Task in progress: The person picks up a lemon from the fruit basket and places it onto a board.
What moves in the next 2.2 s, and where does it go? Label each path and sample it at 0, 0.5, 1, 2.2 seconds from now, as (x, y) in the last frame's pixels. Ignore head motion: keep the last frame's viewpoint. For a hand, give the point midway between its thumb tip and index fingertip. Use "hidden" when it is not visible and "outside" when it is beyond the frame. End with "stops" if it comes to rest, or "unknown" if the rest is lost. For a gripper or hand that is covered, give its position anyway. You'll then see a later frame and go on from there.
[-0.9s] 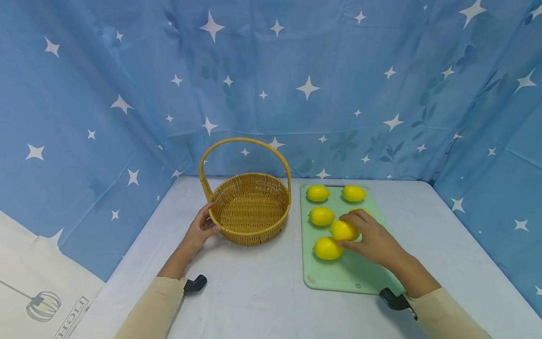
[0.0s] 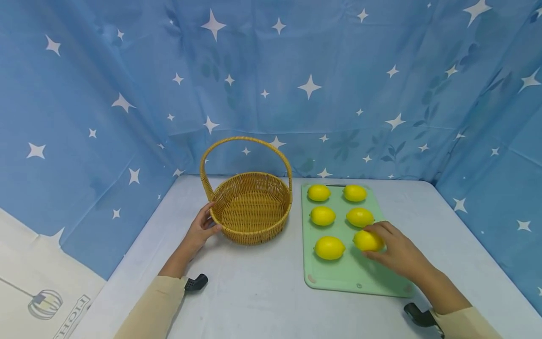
yellow lemon: (368, 241) (374, 247) (375, 249) (377, 251)
right hand: (368, 243) (373, 248) (373, 251) (375, 253)

